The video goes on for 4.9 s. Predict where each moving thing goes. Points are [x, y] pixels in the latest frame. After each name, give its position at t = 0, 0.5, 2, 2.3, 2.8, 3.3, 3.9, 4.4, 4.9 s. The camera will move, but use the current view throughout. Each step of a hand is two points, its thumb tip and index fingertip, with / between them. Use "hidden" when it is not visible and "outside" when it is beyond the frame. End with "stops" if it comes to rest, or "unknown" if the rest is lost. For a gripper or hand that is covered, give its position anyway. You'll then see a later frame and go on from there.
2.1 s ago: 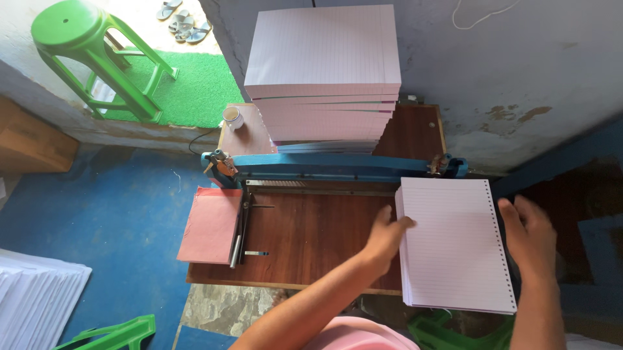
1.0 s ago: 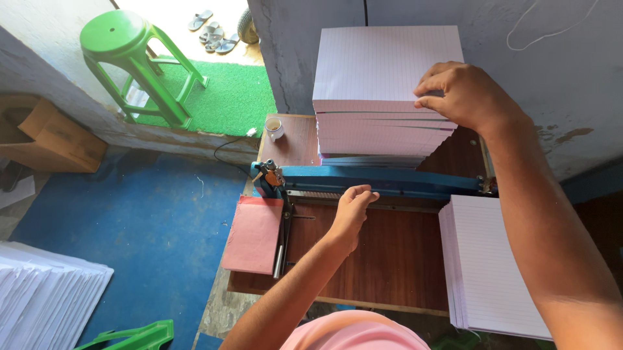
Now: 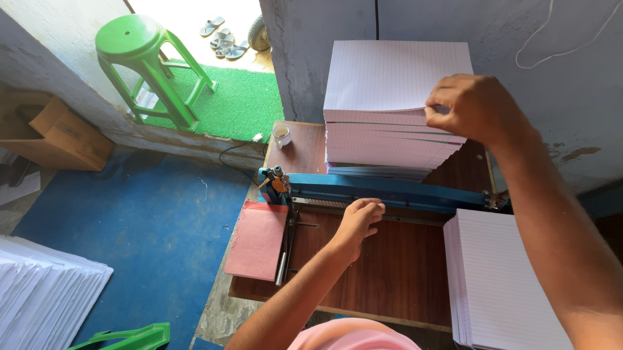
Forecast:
thin bundle of lined paper: [399, 76] [396, 83] [396, 123] [377, 170] [352, 229] [349, 246] [345, 236] stops
left hand: [379, 206]/[380, 202] [369, 144]/[381, 147] [337, 139]/[344, 144] [321, 198]/[325, 192] [311, 251]/[318, 248] [314, 263]/[322, 262] [312, 244]/[317, 243] [313, 241]/[315, 244] [315, 251]/[314, 258]
right hand: [429, 106]/[434, 106] [419, 119]/[420, 122] [453, 155]/[444, 154] [425, 221]/[411, 211] [394, 263]/[387, 262] [390, 269]/[385, 271] [393, 257]/[387, 259] [390, 256]/[385, 257] [385, 247]/[400, 239]

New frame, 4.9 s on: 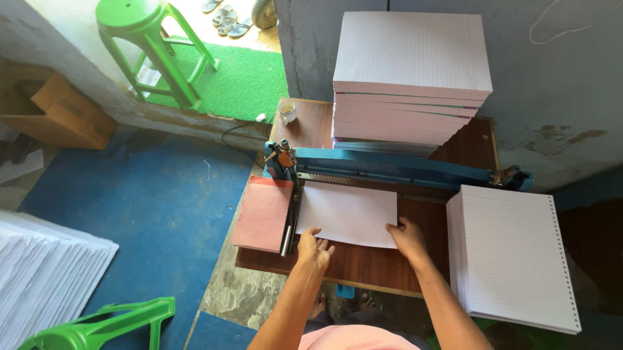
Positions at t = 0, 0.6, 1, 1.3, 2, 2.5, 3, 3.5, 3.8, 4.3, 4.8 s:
thin bundle of lined paper: [348, 214] [349, 214] [351, 214] [352, 214] [354, 212] [355, 213] [356, 219] [363, 216] [368, 204] [400, 180] [435, 211]
left hand: [318, 227]/[316, 235] [321, 229]/[322, 236] [324, 227]/[324, 236] [325, 226]/[326, 234] [325, 225]/[325, 235] [323, 228]/[323, 234] [353, 264]/[362, 241] [358, 239]/[366, 224] [362, 214]/[371, 202] [364, 179]/[369, 170] [399, 199]/[399, 193]
right hand: [386, 225]/[401, 218] [386, 220]/[394, 218] [388, 221]/[397, 218] [389, 221]/[398, 217] [395, 220]/[401, 216] [398, 224]/[401, 215] [400, 238]/[401, 231] [412, 234]/[426, 227] [421, 221]/[414, 215] [419, 200]/[416, 195] [473, 218]/[471, 213]

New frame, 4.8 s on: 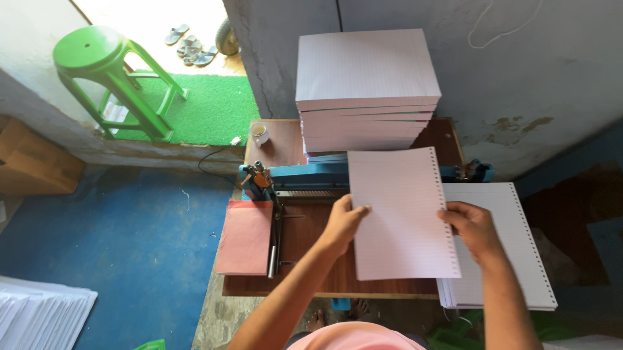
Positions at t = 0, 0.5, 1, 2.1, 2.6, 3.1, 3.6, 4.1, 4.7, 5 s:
thin bundle of lined paper: [402, 214] [483, 239] [498, 246] [493, 244] [492, 243] [493, 243] [483, 236] stops
left hand: [368, 207]/[368, 201] [443, 227]/[438, 223] [455, 234]/[450, 233] [473, 233]/[449, 221] [478, 234]/[438, 220] [473, 234]/[446, 222] [411, 196]/[404, 193] [363, 181]/[365, 179] [356, 186]/[357, 184] [355, 189]/[356, 187]
right hand: [439, 215]/[437, 211] [520, 238]/[522, 234] [530, 246]/[536, 241] [543, 221]/[522, 234] [524, 225]/[513, 236] [536, 222]/[526, 235] [477, 145]/[487, 137] [385, 105]/[385, 90] [386, 99]/[386, 93] [386, 98]/[386, 92]

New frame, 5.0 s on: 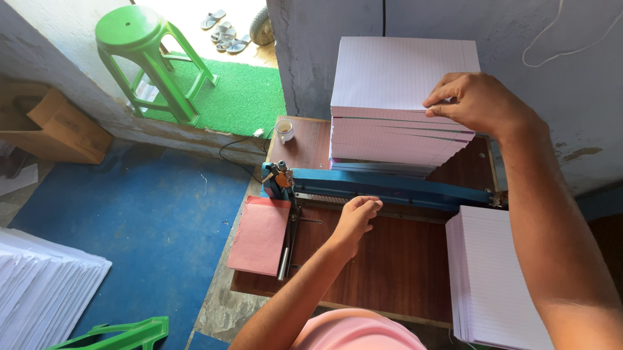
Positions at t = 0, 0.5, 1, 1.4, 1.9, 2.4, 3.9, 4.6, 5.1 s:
thin bundle of lined paper: [406, 74] [407, 73] [407, 73] [406, 73] [406, 73] [405, 71] [406, 96] [396, 149] [359, 226]
left hand: [378, 203]/[379, 201] [375, 205]/[376, 202] [374, 201]/[375, 199] [374, 202]/[376, 201] [374, 204]/[376, 202] [373, 201]/[376, 200] [384, 138]/[392, 148] [337, 173]/[341, 175] [318, 246]/[321, 243]
right hand: [427, 113]/[427, 106] [428, 111]/[431, 104] [429, 107]/[432, 105] [430, 113]/[431, 110] [429, 110]/[432, 110] [433, 97]/[437, 101] [473, 131]/[464, 136] [443, 200]/[435, 191] [404, 263]/[395, 260]

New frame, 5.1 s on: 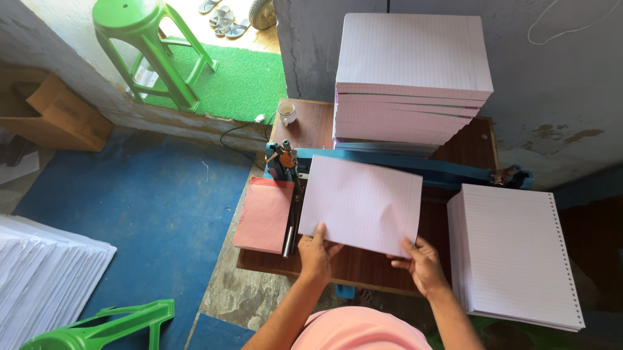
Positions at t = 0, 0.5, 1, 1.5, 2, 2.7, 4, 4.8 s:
thin bundle of lined paper: [361, 205] [357, 225] [355, 214] stops
left hand: [322, 224]/[324, 222] [323, 240]/[326, 242] [324, 223]/[326, 224] [318, 222]/[319, 223] [322, 228]/[320, 234] [326, 234]/[323, 238] stops
right hand: [405, 240]/[397, 238] [397, 249]/[391, 251] [393, 230]/[389, 232] [387, 230]/[382, 233] [389, 224]/[387, 227] [385, 250]/[390, 216] [386, 250]/[397, 221] [383, 250]/[396, 216]

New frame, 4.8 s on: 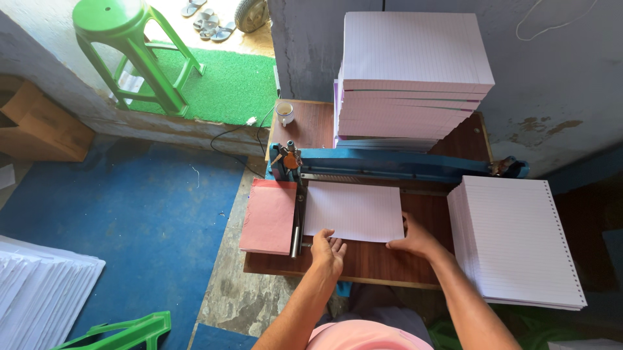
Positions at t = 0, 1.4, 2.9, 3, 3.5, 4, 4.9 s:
thin bundle of lined paper: [353, 211] [358, 221] [410, 192] [427, 203] [502, 237] [521, 246] [519, 244]
left hand: [330, 230]/[330, 235] [364, 259]/[357, 248] [383, 186]/[385, 181] [399, 197]/[399, 193] [464, 221]/[464, 222] [479, 228]/[475, 225] [490, 236]/[475, 227]
right hand: [386, 245]/[397, 210] [401, 241]/[398, 239] [449, 204]/[447, 197] [465, 212]/[464, 205] [542, 245]/[546, 240] [557, 255]/[566, 247] [554, 242]/[564, 240]

